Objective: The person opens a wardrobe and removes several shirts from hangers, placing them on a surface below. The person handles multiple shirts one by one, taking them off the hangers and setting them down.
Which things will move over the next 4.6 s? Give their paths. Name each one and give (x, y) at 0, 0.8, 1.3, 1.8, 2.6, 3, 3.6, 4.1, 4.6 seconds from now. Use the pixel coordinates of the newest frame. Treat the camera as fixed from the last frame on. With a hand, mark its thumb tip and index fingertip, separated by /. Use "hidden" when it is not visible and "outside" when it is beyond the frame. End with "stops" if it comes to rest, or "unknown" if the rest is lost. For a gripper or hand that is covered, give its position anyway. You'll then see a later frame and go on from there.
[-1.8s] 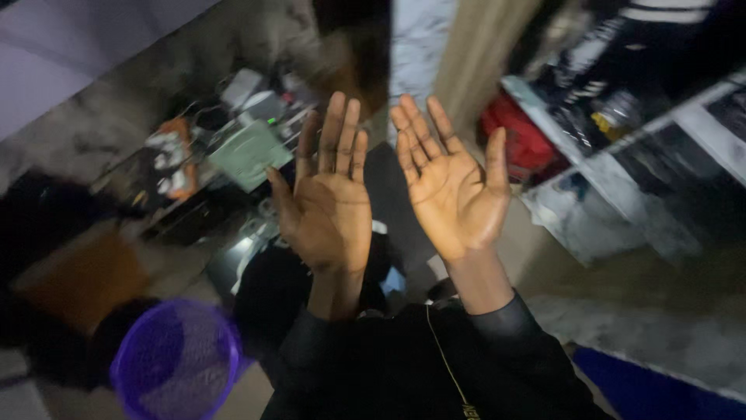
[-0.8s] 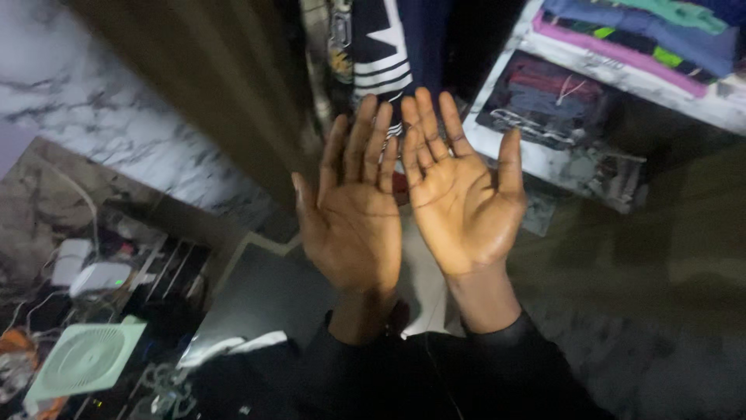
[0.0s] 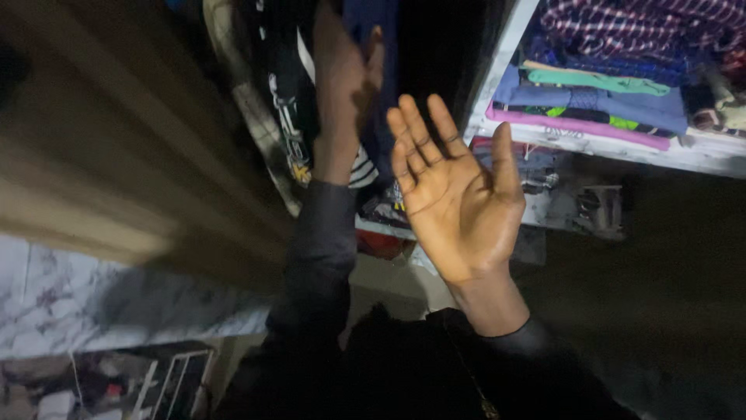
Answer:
navy shirt on blue hanger: (379, 82) (397, 33) (390, 35) (366, 168) outside outside outside outside outside
left hand: (377, 31)/outside outside (361, 2)/outside (343, 145)/(318, 133) outside outside outside outside outside
right hand: (510, 126)/(430, 99) (499, 86)/(416, 56) (505, 90)/(422, 61) (485, 110)/(401, 87) (334, 359)/(234, 385) outside outside outside outside

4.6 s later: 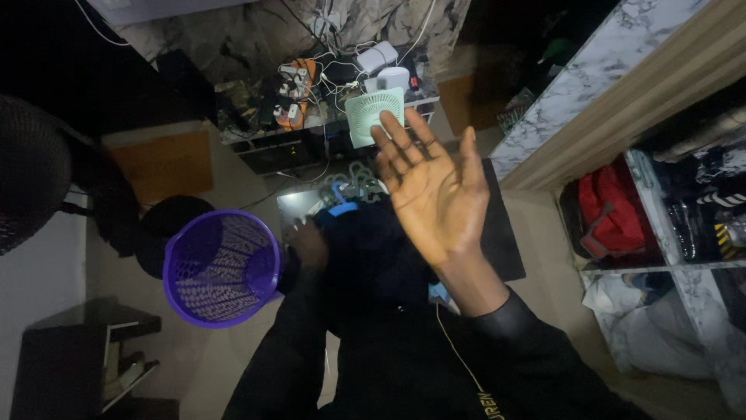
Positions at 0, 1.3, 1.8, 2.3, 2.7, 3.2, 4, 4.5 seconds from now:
navy shirt on blue hanger: (367, 257) (306, 258) stops
black white-collared jersey on hanger: (717, 192) (717, 192) (717, 192) (717, 192) (717, 192) (717, 192) outside outside
left hand: (324, 227)/(307, 213) (578, 144)/(677, 117) outside outside outside outside outside outside
right hand: (474, 131)/(407, 112) outside outside outside outside outside outside outside

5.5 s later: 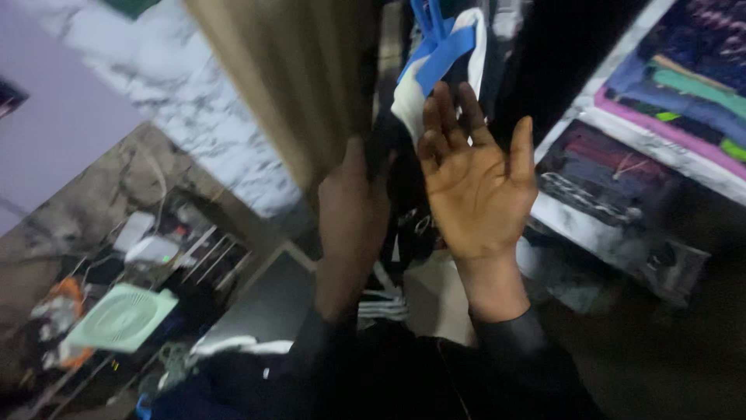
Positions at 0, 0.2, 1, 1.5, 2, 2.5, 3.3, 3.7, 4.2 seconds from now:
black white-collared jersey on hanger: (406, 216) (366, 271) outside outside outside outside outside stops
left hand: (390, 153)/(369, 148) (337, 231)/(315, 229) outside outside outside outside outside outside outside
right hand: (531, 120)/(461, 92) (473, 160)/(406, 136) (163, 367)/(58, 390) outside outside outside outside outside outside

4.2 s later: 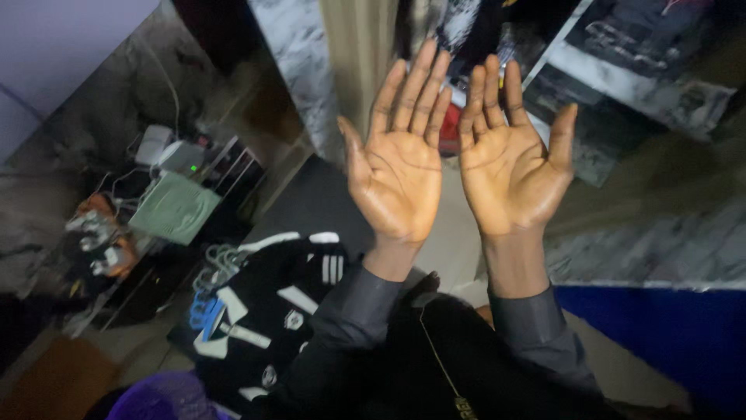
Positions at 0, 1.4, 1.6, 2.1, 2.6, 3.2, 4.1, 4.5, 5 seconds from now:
black graphic T-shirt on hanger: outside outside outside outside outside outside outside outside (524, 62)
left hand: (336, 122)/(404, 66) outside outside outside outside outside outside outside (492, 58)/(478, 45)
right hand: (578, 107)/(510, 64) outside outside outside outside outside outside outside (640, 11)/(514, 10)

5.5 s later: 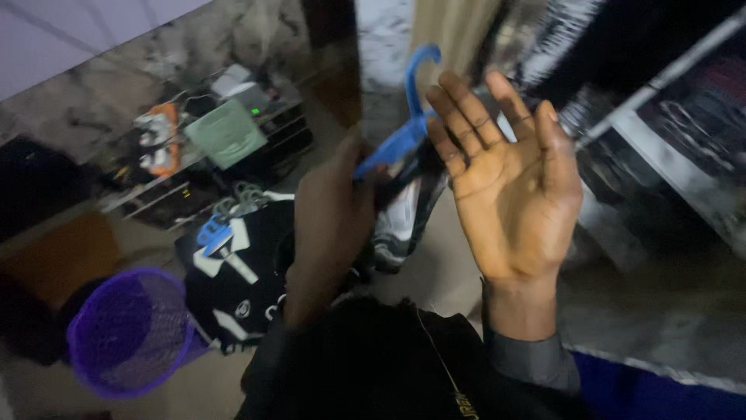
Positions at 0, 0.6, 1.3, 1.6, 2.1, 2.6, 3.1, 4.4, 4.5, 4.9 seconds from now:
black graphic T-shirt on hanger: (396, 210) (263, 307) (258, 294) stops
bunch of dark shirts on blue hangers: (571, 41) (571, 41) (571, 41) (571, 41) (571, 41) (571, 41) (571, 41) (571, 41) outside outside
left hand: (378, 168)/(374, 157) (202, 307)/(208, 305) (185, 212)/(189, 203) (151, 215)/(179, 190) (186, 166)/(244, 120) (346, 138)/(415, 100) (493, 86)/(566, 53) unknown
right hand: (556, 113)/(486, 76) (320, 137)/(255, 117) (253, 172)/(227, 156) (278, 162)/(250, 145) (388, 150)/(347, 117) (575, 159)/(512, 115) (725, 149)/(652, 94) outside outside outside

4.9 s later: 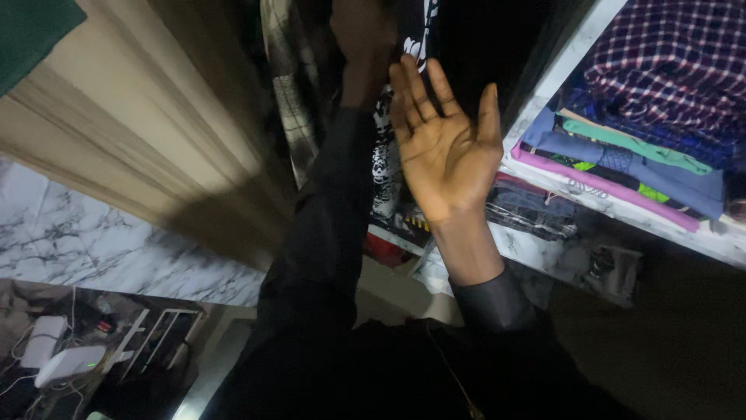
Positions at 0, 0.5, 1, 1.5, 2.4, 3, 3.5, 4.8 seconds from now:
bunch of dark shirts on blue hangers: (390, 87) (388, 97) (395, 132) (382, 173) (380, 254) (390, 303) (387, 396) outside
left hand: outside/(386, 1) outside (375, 81)/(348, 96) (370, 201)/(333, 215) (187, 303)/(248, 236) (209, 388)/(261, 312) outside outside
right hand: (498, 87)/(428, 59) (497, 83)/(427, 53) (505, 91)/(437, 60) (432, 116)/(380, 109) (417, 203)/(364, 204) (441, 328)/(389, 307) outside unknown

